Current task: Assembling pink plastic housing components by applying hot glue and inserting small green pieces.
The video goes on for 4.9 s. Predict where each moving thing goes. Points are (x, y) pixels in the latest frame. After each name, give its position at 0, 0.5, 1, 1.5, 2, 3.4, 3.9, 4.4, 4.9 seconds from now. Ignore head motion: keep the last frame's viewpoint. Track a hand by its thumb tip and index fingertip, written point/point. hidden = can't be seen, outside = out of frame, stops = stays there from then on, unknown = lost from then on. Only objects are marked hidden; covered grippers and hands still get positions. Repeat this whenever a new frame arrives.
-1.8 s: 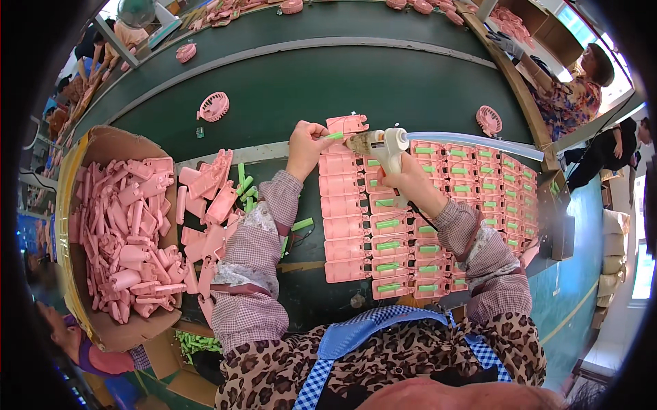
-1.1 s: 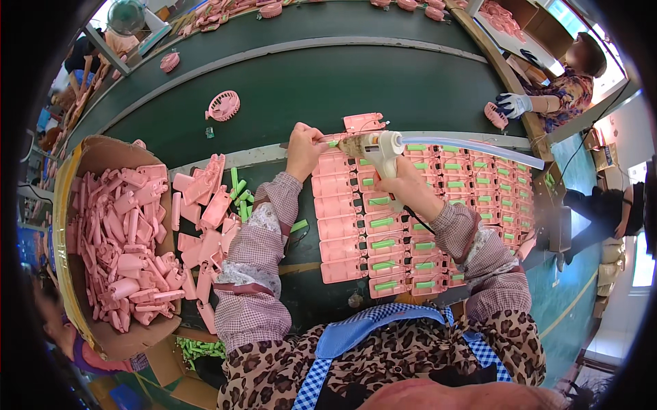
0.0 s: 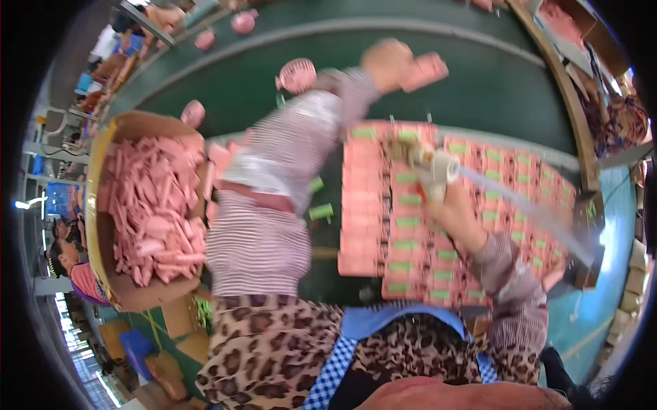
white hot glue gun: (429, 166) (438, 167) (437, 176) (435, 182) (420, 174) (414, 163) (420, 166) (414, 184) (406, 181)
pink plastic housing shell: (423, 72) (352, 297) (358, 284) stops
small green battery: hidden hidden hidden (288, 186) (281, 184) (363, 145) (358, 155) stops
small green battery: hidden (321, 208) (321, 208) (321, 208) (321, 208) hidden (325, 209) (282, 199) (331, 176)
left hand: (407, 76)/(401, 71) (338, 287)/(337, 285) (311, 181)/(314, 177) (300, 185)/(291, 182) (274, 180)/(272, 174) (363, 149)/(359, 143) (322, 199)/(327, 190) (282, 203)/(279, 195) (329, 178)/(328, 175)
right hand: (425, 205)/(420, 176) (435, 212)/(425, 193) (434, 223)/(427, 204) (432, 223)/(425, 204) (418, 215)/(412, 198) (413, 200)/(414, 185) (416, 207)/(414, 191) (414, 226)/(407, 210) (407, 218)/(408, 202)

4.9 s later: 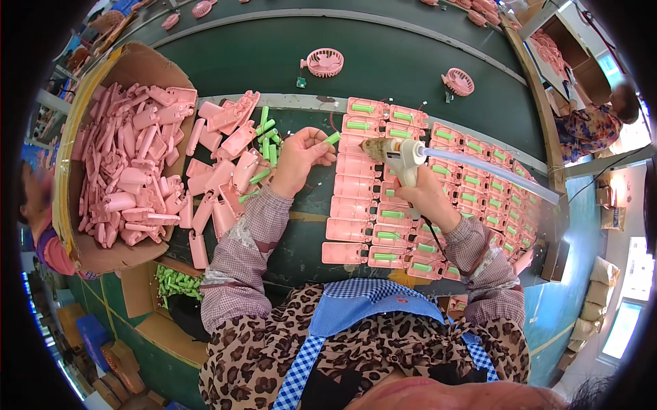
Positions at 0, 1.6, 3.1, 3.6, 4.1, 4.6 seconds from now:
white hot glue gun: (399, 155) (406, 173) (408, 181) (412, 183) (401, 184) (418, 175)
small green battery: (330, 140) (355, 144) stops
small green battery: hidden (290, 188) (353, 164) stops
left hand: (327, 142)/(326, 140) (291, 193)/(286, 188) (349, 167)/(347, 159) (284, 169)/(282, 161) (288, 162)/(287, 156) (332, 180)/(334, 174)
right hand: (398, 189)/(399, 174) (404, 211)/(400, 186) (403, 218)/(402, 205) (406, 220)/(404, 201) (402, 221)/(403, 199) (410, 221)/(409, 196)

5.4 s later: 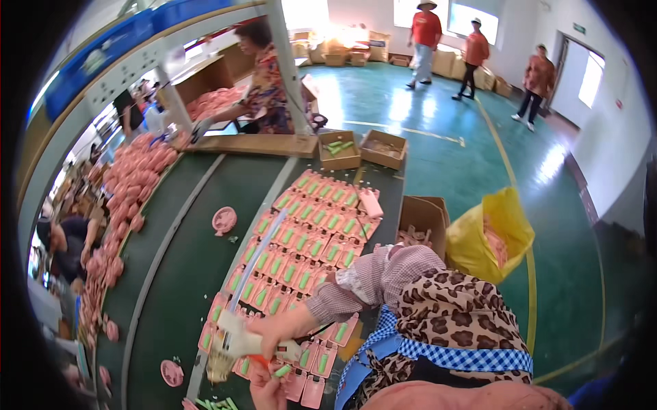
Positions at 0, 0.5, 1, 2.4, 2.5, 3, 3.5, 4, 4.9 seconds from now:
white hot glue gun: (232, 341) (243, 343) (248, 343) (277, 344) (279, 341) (289, 335) (287, 339) (272, 223) (343, 155)
small green battery: (282, 371) (306, 373) (293, 379) (249, 380) (251, 376) (261, 365) stops
pink housing with green battery: hidden hidden hidden hidden hidden hidden hidden (353, 272) (378, 264)
left hand: (276, 371)/(272, 364) (302, 373)/(301, 362) (298, 382)/(295, 371) (252, 379)/(252, 380) (253, 374)/(253, 376) (266, 363)/(256, 361) (267, 365)/(260, 365) (254, 376)/(248, 376) (389, 303)/(383, 270)
right hand: (271, 360)/(251, 351) (283, 361)/(261, 357) (283, 363)/(265, 361) (305, 356)/(293, 352) (306, 354)/(294, 349) (315, 348)/(301, 343) (313, 350)/(303, 345) (303, 253)/(295, 250) (354, 177)/(338, 169)

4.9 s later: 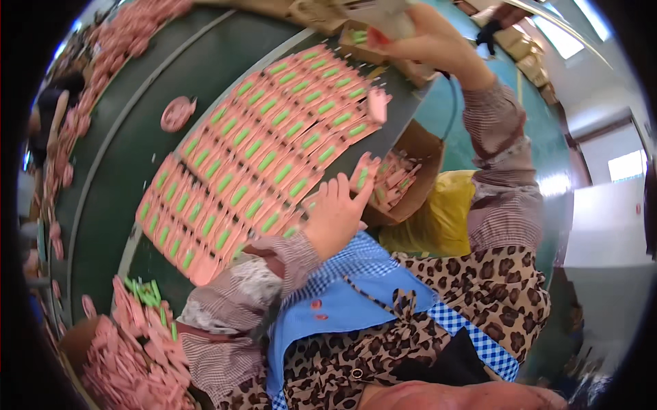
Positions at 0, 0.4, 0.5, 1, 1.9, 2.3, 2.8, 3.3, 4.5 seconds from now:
white hot glue gun: (378, 12) outside outside (235, 95) (233, 222) (236, 222) (222, 222) (217, 249) (222, 261)
small green battery: hidden hidden hidden hidden hidden hidden (191, 310) (227, 278) (257, 290)
pink housing with green battery: (363, 174) (382, 171) (391, 169) hidden hidden hidden hidden hidden hidden
left hand: (356, 226)/(366, 183) (369, 181)/(384, 167) (379, 182)/(395, 169) (253, 260)/(242, 239) (224, 299)/(189, 298) (169, 316)/(159, 313) (194, 313)/(188, 306) (242, 277)/(237, 254) (258, 294)/(257, 282)
right hand: (381, 46)/(362, 28) (398, 43)/(387, 25) (379, 45)/(367, 25) (273, 146)/(247, 123) (269, 250)/(237, 226) (271, 251)/(240, 226) (262, 254)/(235, 230) (260, 273)/(232, 261) (259, 283)/(235, 264)

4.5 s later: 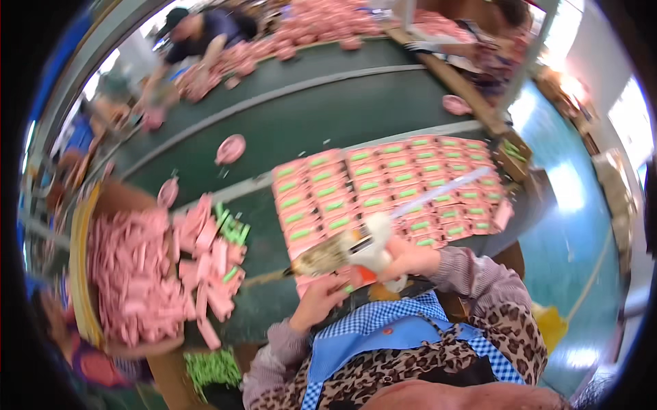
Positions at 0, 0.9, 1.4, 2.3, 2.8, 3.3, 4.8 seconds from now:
white hot glue gun: (357, 249) (366, 257) (355, 251) (365, 243) (370, 250) (372, 249) (363, 245)
small green battery: (347, 289) (283, 280) (285, 266) (301, 248) (311, 249) stops
left hand: (347, 292)/(351, 284) (287, 284)/(281, 284) (289, 269)/(286, 265) (305, 251)/(299, 246) stops

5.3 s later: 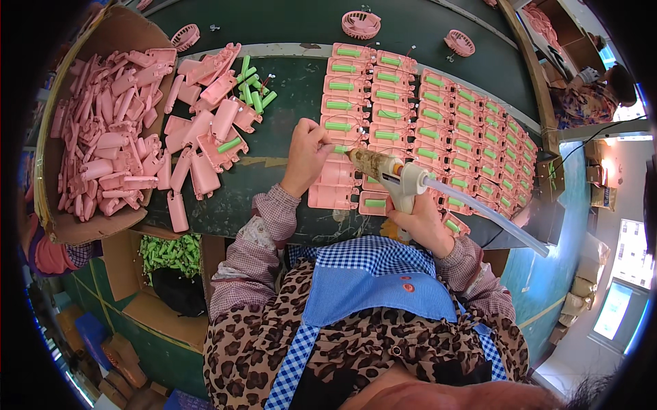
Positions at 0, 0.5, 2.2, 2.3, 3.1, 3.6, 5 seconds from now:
white hot glue gun: (399, 177) (400, 179) (399, 192) (397, 192) (386, 195) (395, 204) (399, 202)
small green battery: hidden hidden (215, 85) (218, 90) (318, 162) (334, 172) (333, 171)
small green battery: hidden hidden (276, 119) (276, 119) (276, 119) (276, 119) (274, 106)
left hand: (329, 148)/(324, 144) (278, 140)/(277, 135) (212, 85)/(210, 71) (218, 92)/(217, 78) (318, 167)/(313, 160) (326, 173)/(327, 164) (277, 114)/(278, 106)
right hand: (390, 212)/(391, 191) (392, 217)/(386, 191) (395, 228)/(387, 201) (394, 231)/(386, 204) (382, 231)/(379, 212) (390, 237)/(386, 226) (391, 237)/(385, 219)

